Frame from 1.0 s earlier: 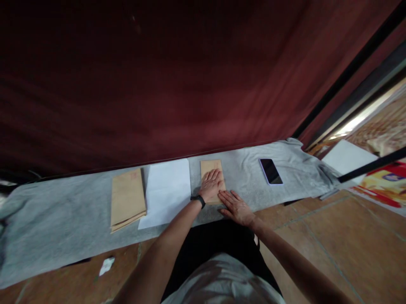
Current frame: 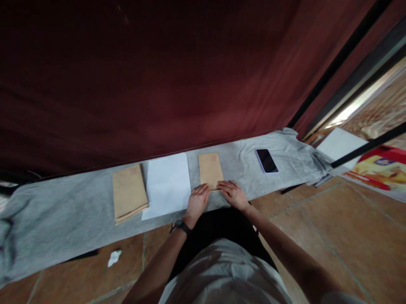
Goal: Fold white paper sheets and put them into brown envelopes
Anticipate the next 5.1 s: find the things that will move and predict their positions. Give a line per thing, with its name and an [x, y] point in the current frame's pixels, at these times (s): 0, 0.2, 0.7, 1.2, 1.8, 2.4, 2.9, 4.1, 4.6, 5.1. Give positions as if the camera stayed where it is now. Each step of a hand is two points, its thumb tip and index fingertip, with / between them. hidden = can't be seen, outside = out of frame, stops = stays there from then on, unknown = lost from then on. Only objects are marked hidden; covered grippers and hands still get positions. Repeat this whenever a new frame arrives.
left hand: [209, 193]/[211, 188] [208, 192]/[211, 189] [206, 194]/[212, 189] [207, 196]/[212, 190] [219, 202]/[216, 191] [215, 203]/[214, 190] [215, 203]/[214, 191] [215, 203]/[214, 192] [210, 201]/[212, 189] [206, 188]/[204, 179]
right hand: [222, 191]/[216, 187] [222, 190]/[216, 188] [214, 199]/[210, 189] [220, 201]/[217, 190] [222, 200]/[218, 190] [215, 193]/[213, 182] [213, 173]/[212, 164] [209, 189]/[206, 179] [215, 201]/[215, 186] [213, 197]/[214, 185]

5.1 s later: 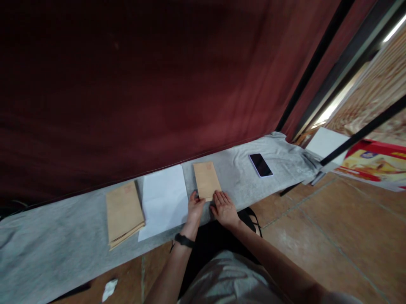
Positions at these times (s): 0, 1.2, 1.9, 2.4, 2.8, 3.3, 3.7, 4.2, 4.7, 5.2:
left hand: [204, 199]/[202, 190] [212, 203]/[207, 196] [218, 179]/[217, 171] [221, 182]/[221, 173] [223, 189]/[223, 179] [226, 198]/[223, 185] [228, 217]/[225, 198] [227, 221]/[225, 201] stops
right hand: [211, 208]/[212, 195] [223, 201]/[219, 196] [220, 207]/[217, 195] [220, 208]/[216, 195] [220, 208]/[217, 198] [223, 209]/[218, 201] [230, 206]/[223, 201] [225, 200]/[218, 192] [218, 187]/[216, 178] [221, 192]/[218, 182]

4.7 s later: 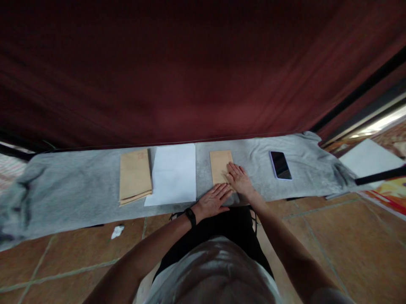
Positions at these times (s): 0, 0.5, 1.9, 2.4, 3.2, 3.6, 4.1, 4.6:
left hand: [230, 211]/[232, 192] [230, 210]/[232, 191] [231, 170]/[232, 160] [229, 188]/[230, 175] [227, 207]/[227, 189] [223, 210]/[223, 191] stops
right hand: [228, 175]/[228, 166] [229, 181]/[229, 171] [232, 200]/[230, 186] [232, 201]/[230, 187] [231, 201]/[231, 186] [231, 202]/[232, 186] [231, 203]/[231, 189] [228, 199]/[227, 187]

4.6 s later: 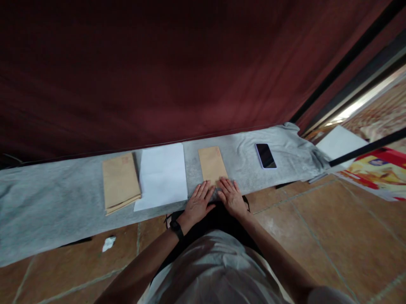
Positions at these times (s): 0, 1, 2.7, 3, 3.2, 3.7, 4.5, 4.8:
brown envelope: [213, 166] [213, 167] [213, 167] [213, 167] [213, 167] [226, 163] [245, 159] [245, 159]
right hand: [219, 194]/[218, 183] [235, 153]/[238, 146] [248, 184]/[257, 174] [229, 182]/[232, 174] [226, 180]/[225, 179] unknown

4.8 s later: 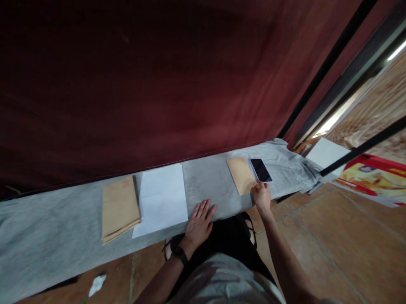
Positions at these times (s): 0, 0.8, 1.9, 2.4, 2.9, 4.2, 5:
white paper sheet: [162, 198] [165, 199] [207, 207] [210, 207] [208, 198] [208, 191] [209, 187]
left hand: [213, 224]/[216, 207] [182, 231]/[181, 218] [184, 217]/[184, 211] [190, 220]/[192, 216] unknown
right hand: [256, 187]/[256, 182] [227, 203]/[225, 193] [224, 207]/[222, 203] [229, 205]/[227, 201] [229, 194]/[225, 188] [235, 210]/[222, 201] [233, 209]/[224, 198]

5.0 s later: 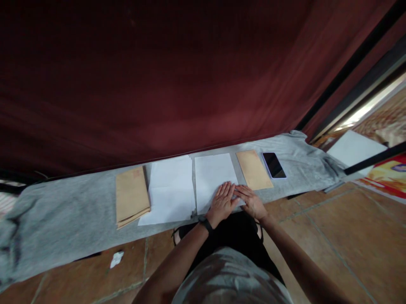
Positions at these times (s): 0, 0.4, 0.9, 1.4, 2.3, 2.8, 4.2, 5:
left hand: [238, 201]/[235, 187] [217, 192]/[212, 180] [225, 180]/[220, 170] [218, 194]/[216, 179] [218, 181]/[214, 170] [216, 177]/[211, 166] [217, 170]/[214, 161] [208, 166]/[204, 159]
right hand: [241, 204]/[232, 193] [239, 204]/[232, 192] [241, 204]/[232, 192] [214, 191]/[213, 179] [223, 180]/[225, 170] [221, 174]/[223, 165] [219, 165]/[221, 157] [213, 165]/[213, 158]

